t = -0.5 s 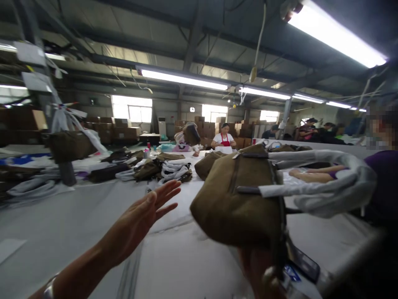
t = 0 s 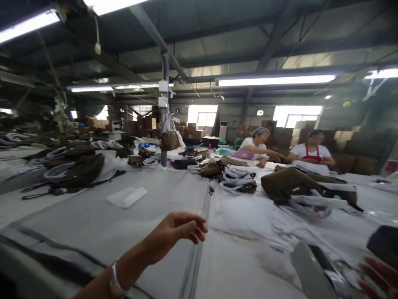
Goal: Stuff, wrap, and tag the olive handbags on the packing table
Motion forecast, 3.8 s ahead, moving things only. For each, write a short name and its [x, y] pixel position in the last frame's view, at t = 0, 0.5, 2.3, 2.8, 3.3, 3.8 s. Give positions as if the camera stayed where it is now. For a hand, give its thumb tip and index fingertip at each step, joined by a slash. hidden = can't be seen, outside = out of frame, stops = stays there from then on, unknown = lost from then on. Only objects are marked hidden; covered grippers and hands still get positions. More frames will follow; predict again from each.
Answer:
olive handbag with white-wrapped handles: [238, 174] [238, 174] [238, 174] [234, 178] [229, 155] [232, 230]
left hand: [198, 224]/[206, 223] [200, 243]/[202, 241] [232, 237]/[236, 225] unknown

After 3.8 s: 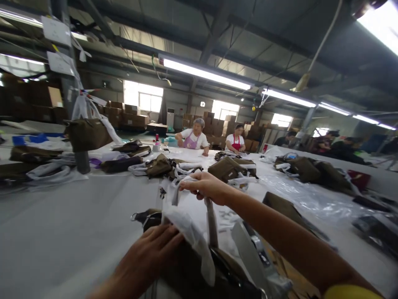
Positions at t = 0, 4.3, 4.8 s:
olive handbag with white-wrapped handles: [193, 262] outside outside
left hand: [176, 246]/[185, 237] outside unknown
right hand: [179, 183]/[181, 191] [213, 237]/[211, 238] [212, 238]/[207, 240]

